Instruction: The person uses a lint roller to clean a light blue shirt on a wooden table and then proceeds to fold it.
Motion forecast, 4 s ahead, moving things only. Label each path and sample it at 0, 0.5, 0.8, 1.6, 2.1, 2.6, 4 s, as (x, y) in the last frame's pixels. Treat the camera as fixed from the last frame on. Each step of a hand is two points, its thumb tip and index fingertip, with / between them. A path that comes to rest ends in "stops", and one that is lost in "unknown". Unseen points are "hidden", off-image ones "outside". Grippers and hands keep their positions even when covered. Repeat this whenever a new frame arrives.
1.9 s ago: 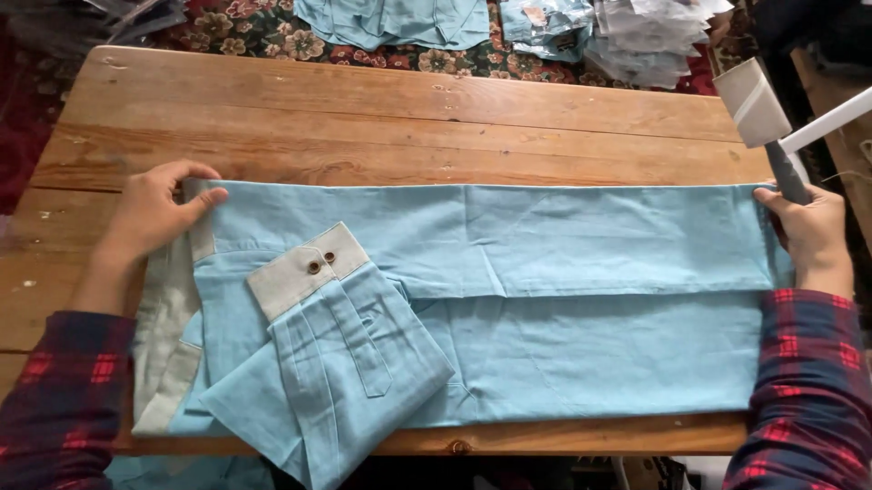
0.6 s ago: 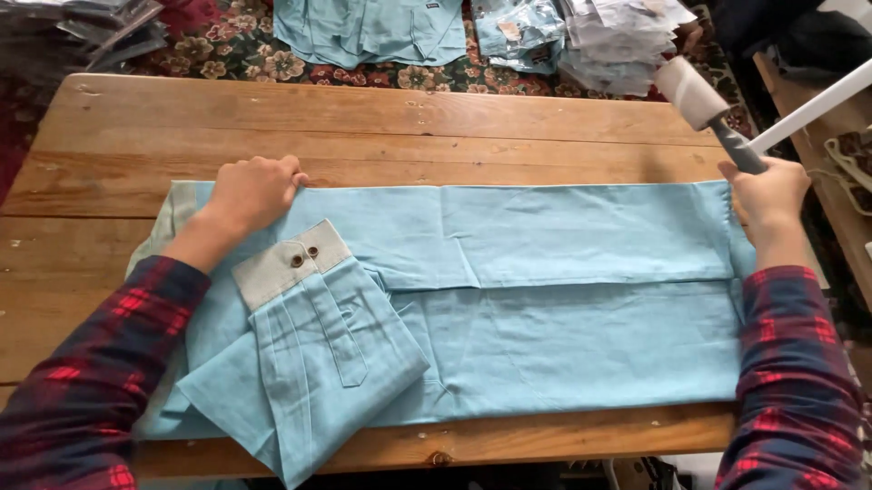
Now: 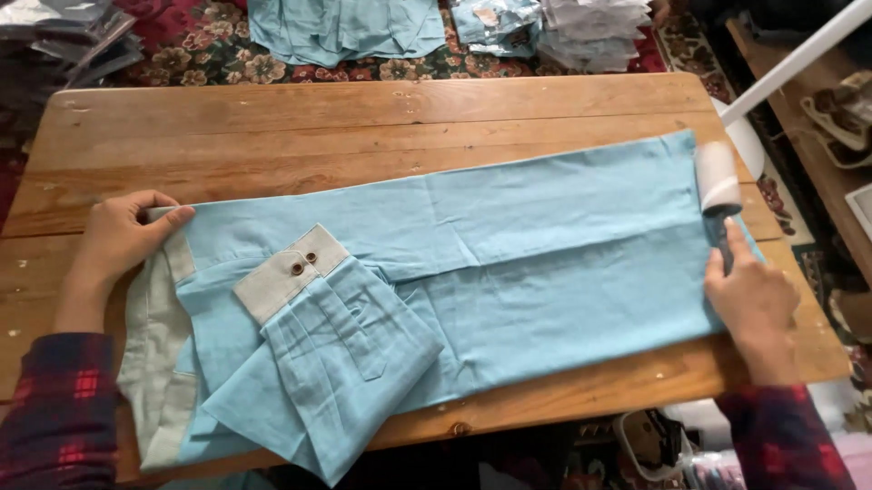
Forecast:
lint roller with grey handle: (721, 201) (589, 201) (630, 196) (453, 240) (666, 190) (413, 162) (550, 233)
left hand: (191, 211)/(179, 221) (188, 206)/(179, 216) (185, 204)/(176, 213) (181, 205)/(173, 213) (174, 206)/(171, 210) (154, 204)/(152, 199) (151, 189)/(156, 185)
right hand: (709, 259)/(724, 225) (612, 261)/(608, 227) (622, 249)/(633, 215) (481, 309)/(478, 264) (669, 237)/(671, 211) (489, 220)/(466, 178) (602, 282)/(587, 249)

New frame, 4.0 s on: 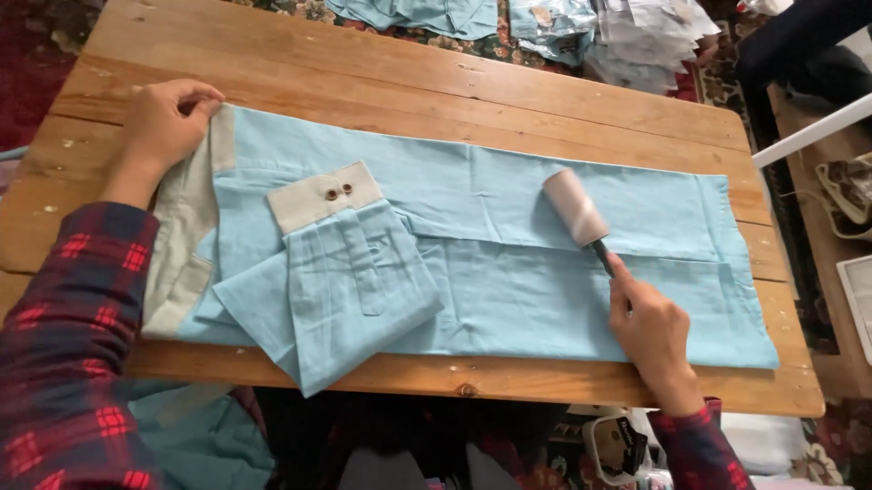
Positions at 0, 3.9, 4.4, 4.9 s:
lint roller with grey handle: (589, 230) (393, 211) (326, 259) (545, 200)
left hand: (217, 101)/(221, 99) (337, 27)/(335, 1) (325, 61)/(314, 31) (292, 316)/(286, 305)
right hand: (629, 286)/(622, 252) (468, 227)/(448, 211) (406, 254)/(379, 238) (586, 229)/(569, 212)

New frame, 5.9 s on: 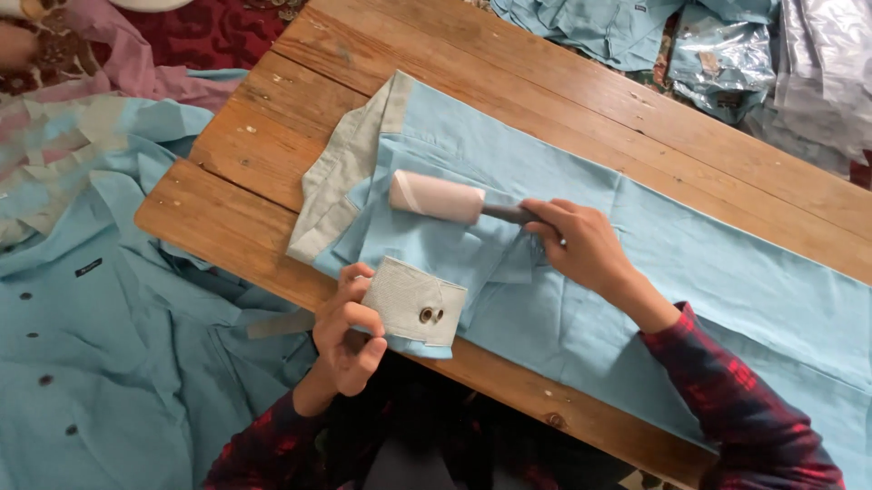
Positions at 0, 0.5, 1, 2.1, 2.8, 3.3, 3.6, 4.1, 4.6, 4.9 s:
lint roller with grey handle: (466, 204) (550, 182) (610, 156) (476, 228) (466, 153) (772, 306) (762, 297) (871, 338) (462, 235) (579, 371)
light blue shirt with grey collar and cuffs: (586, 283) (592, 288) (592, 287) (584, 274) (570, 282) (566, 284) (567, 284) (566, 283) (577, 287) (567, 282)
left hand: (385, 337)/(376, 335) (409, 240)/(432, 215) (444, 83)/(445, 90) (407, 177)/(419, 113) (378, 157)/(419, 72) (428, 211)/(457, 164) (417, 217)/(448, 165) (410, 204)/(446, 167) (399, 171)/(432, 131) (406, 196)/(429, 151)
right hand: (524, 223)/(524, 204) (603, 227)/(594, 222) (641, 206)/(613, 212) (535, 258)/(532, 236) (509, 205)/(504, 176) (777, 386)/(789, 340) (747, 376)/(775, 330) (868, 393)/outside (512, 299)/(488, 262) (618, 460)/(615, 409)

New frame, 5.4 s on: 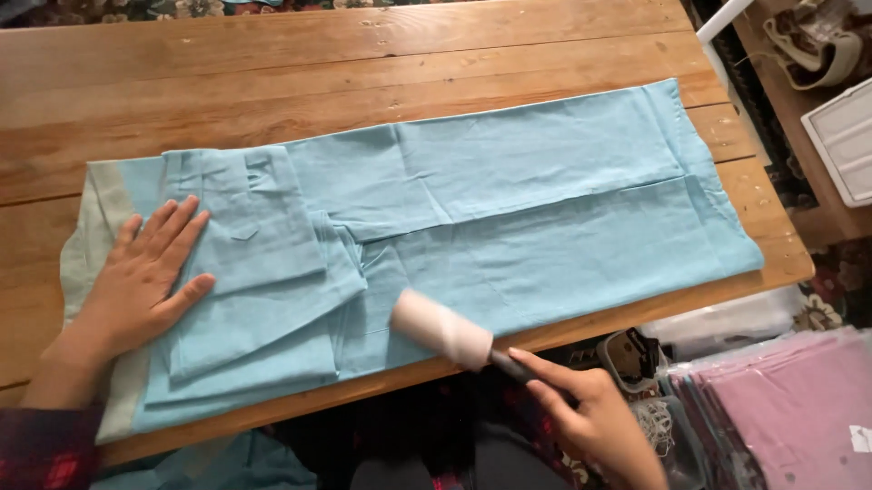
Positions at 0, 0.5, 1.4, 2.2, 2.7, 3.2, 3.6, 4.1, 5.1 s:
lint roller with grey handle: (467, 343) (644, 202) (818, 185) (771, 169) (782, 166) (726, 211) (816, 158) (664, 146) (712, 257)
light blue shirt with grey collar and cuffs: (416, 245) (414, 243) (411, 239) (404, 247) (414, 240) (397, 244) (393, 258) (380, 248) (379, 242)
left hand: (207, 281)/(205, 216) (201, 278)/(200, 215) (204, 216)/(167, 140) (643, 113)/(651, 100) (649, 95)/(677, 69) (633, 64)/(656, 75) (668, 229)/(677, 200) (659, 223)/(656, 199) (643, 195)/(653, 189)
right hand: (532, 389)/(513, 354) (648, 269)/(661, 241) (770, 235)/(772, 255) (731, 239)/(754, 251) (753, 235)/(763, 245) (721, 266)/(753, 267) (751, 219)/(752, 230) (686, 187)/(691, 173) (721, 309)/(734, 294)

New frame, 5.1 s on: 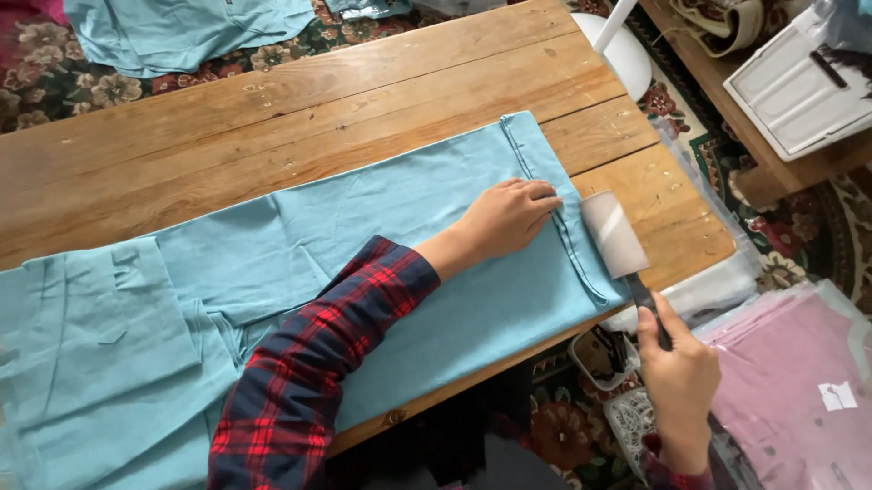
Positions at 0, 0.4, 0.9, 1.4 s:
lint roller with grey handle: (627, 261) (626, 269) (736, 287) (759, 291)
light blue shirt with grey collar and cuffs: (300, 306) (297, 307) (311, 303) (404, 257)
left hand: (550, 212)/(560, 203) (548, 211)/(558, 206) (562, 189)/(573, 199) (657, 105)/(667, 115)
right hand: (644, 314)/(655, 295) (644, 324)/(655, 304) (734, 338)/(712, 359) (738, 343)/(773, 342)

